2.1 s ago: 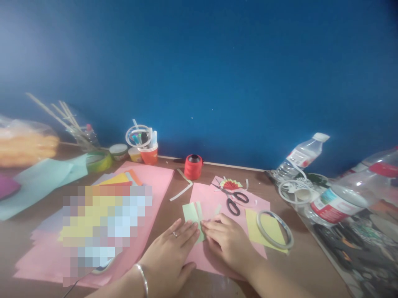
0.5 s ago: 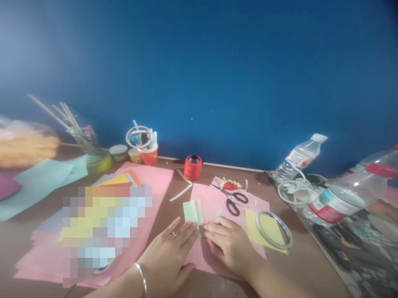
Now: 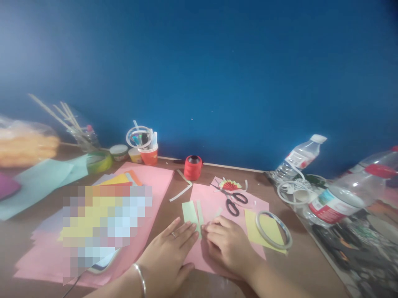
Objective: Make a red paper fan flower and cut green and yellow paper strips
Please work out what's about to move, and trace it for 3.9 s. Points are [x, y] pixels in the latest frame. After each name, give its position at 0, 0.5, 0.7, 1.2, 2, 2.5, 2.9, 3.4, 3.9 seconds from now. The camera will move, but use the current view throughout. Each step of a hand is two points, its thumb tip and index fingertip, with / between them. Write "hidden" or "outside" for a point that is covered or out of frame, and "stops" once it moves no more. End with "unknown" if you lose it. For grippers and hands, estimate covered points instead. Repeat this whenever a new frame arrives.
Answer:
light green paper rectangle: [190, 215] [188, 216] [188, 216] [183, 213] [184, 215] [183, 207] [183, 203] stops
narrow green paper strip: [200, 214] [201, 214] [201, 215] [208, 224] [208, 219] stops
thin white tape roll: [273, 230] [273, 230] [273, 230] [273, 230] [273, 230] [273, 230] [271, 224] [290, 220] [290, 220]
yellow paper square: [263, 230] [263, 230] [263, 230] [263, 230] [263, 230] [263, 230] [263, 230] [264, 233] [258, 241]
left hand: [189, 261]/[203, 235] [188, 262]/[201, 235] [189, 261]/[200, 235] [191, 262]/[205, 230] [187, 244]/[198, 222] [191, 246]/[197, 229] [194, 254]/[198, 244] outside outside
right hand: [210, 238]/[206, 245] [211, 238]/[206, 244] [210, 238]/[207, 245] [217, 234]/[206, 227] [221, 228]/[210, 219] [232, 222]/[226, 224] [278, 231]/[276, 235] [267, 228]/[260, 216] [262, 246]/[248, 218]

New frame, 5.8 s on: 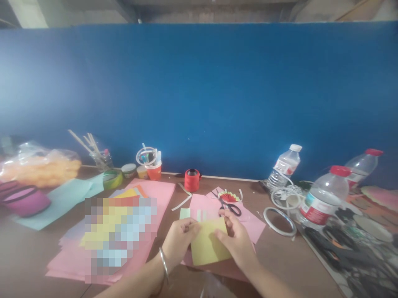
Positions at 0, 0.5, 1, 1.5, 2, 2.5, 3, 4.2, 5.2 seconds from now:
yellow paper square: [210, 242] [210, 244] [210, 251] [210, 251] [210, 252] [210, 254] [213, 251] [217, 261] [216, 261]
left hand: [202, 225]/[202, 232] [202, 227]/[202, 228] [202, 229]/[206, 229] [208, 233]/[207, 240] [208, 233]/[208, 236] [208, 233]/[208, 239] [201, 224]/[201, 237] [200, 226]/[201, 236] [204, 234]/[203, 244]
right hand: [216, 229]/[216, 215] [218, 225]/[218, 228] [216, 232]/[213, 232] [214, 237]/[210, 232] [213, 233]/[209, 235] [211, 234]/[209, 238] [214, 231]/[213, 237] [214, 238]/[212, 246] [213, 239]/[214, 251]

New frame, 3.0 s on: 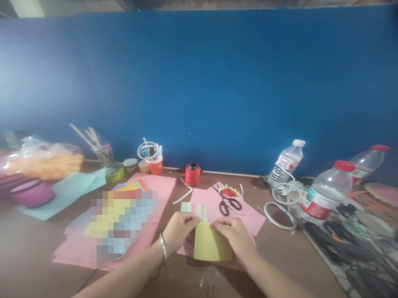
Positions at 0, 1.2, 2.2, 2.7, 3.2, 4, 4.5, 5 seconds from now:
yellow paper square: [212, 243] [216, 252] [215, 252] [212, 252] [211, 241] [213, 248] [213, 255] [214, 259]
left hand: [201, 217]/[201, 229] [200, 219]/[201, 228] [204, 227]/[203, 236] [206, 229]/[205, 237] [201, 220]/[201, 227] [204, 225]/[203, 231] [206, 231]/[206, 236] [208, 233]/[205, 242]
right hand: [213, 224]/[212, 230] [213, 231]/[212, 238] [213, 232]/[214, 243] [213, 230]/[213, 241] [219, 221]/[220, 227] [215, 224]/[216, 234] [209, 234]/[212, 240] [209, 233]/[213, 243]

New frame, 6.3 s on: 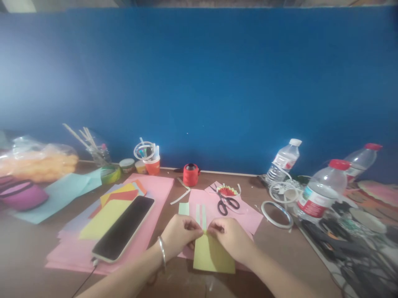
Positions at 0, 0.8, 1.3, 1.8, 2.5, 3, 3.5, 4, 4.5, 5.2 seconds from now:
yellow paper square: [213, 253] [216, 266] [214, 256] [210, 251] [206, 238] [208, 235] [209, 235] [208, 231] [206, 231] [207, 239]
left hand: [204, 232]/[201, 236] [207, 238]/[205, 245] [198, 222]/[202, 235] [204, 230]/[202, 236] [199, 221]/[197, 227] [197, 219]/[201, 221] [196, 222]/[199, 222] [199, 223]/[200, 217] [199, 220]/[200, 217] [203, 224]/[204, 228]
right hand: [211, 230]/[211, 238] [207, 244]/[209, 246] [211, 233]/[211, 240] [212, 230]/[209, 237] [220, 211]/[216, 220] [219, 215]/[212, 214] [223, 218]/[214, 220] [212, 223]/[209, 216] [212, 222]/[210, 216] [208, 227]/[206, 228]

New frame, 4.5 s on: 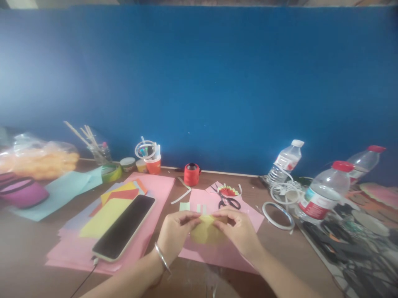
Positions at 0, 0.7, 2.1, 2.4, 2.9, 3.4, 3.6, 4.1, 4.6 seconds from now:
yellow paper square: [207, 231] [209, 239] [213, 246] [209, 236] [207, 230] [205, 233] [206, 235] [204, 242] [206, 243]
left hand: [201, 220]/[202, 217] [205, 224]/[205, 227] [204, 224]/[204, 228] [203, 226]/[204, 225] [198, 222]/[200, 223] [201, 222]/[204, 222] [201, 221]/[204, 222] [203, 224]/[205, 229] [201, 225]/[203, 231]
right hand: [214, 222]/[211, 216] [209, 227]/[208, 228] [211, 226]/[209, 236] [210, 225]/[207, 229] [216, 219]/[213, 219] [215, 221]/[211, 220] [214, 220]/[211, 219] [208, 227]/[208, 224] [213, 223]/[211, 226]

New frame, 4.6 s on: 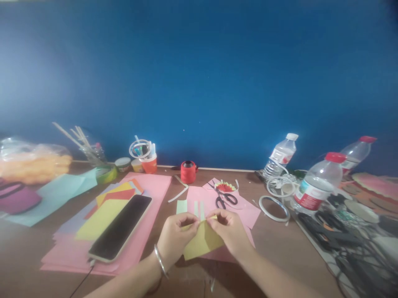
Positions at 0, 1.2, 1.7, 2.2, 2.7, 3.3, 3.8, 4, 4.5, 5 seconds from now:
yellow paper square: [203, 239] [202, 244] [202, 244] [201, 243] [200, 247] [207, 230] [209, 220] [206, 222] [204, 240] [204, 227]
left hand: [198, 222]/[200, 228] [199, 225]/[201, 231] [198, 224]/[200, 230] [199, 224]/[202, 229] [198, 227]/[201, 231] [192, 217]/[194, 222] [186, 209]/[187, 203] [194, 219]/[195, 215] [201, 227]/[203, 231] [190, 212]/[196, 214]
right hand: [209, 219]/[208, 223] [203, 228]/[204, 226] [217, 212]/[206, 225] [206, 224]/[205, 227] [205, 226]/[203, 228] [216, 213]/[214, 218] [221, 207]/[220, 211] [217, 213]/[216, 216] [206, 227]/[206, 234] [218, 210]/[217, 215]

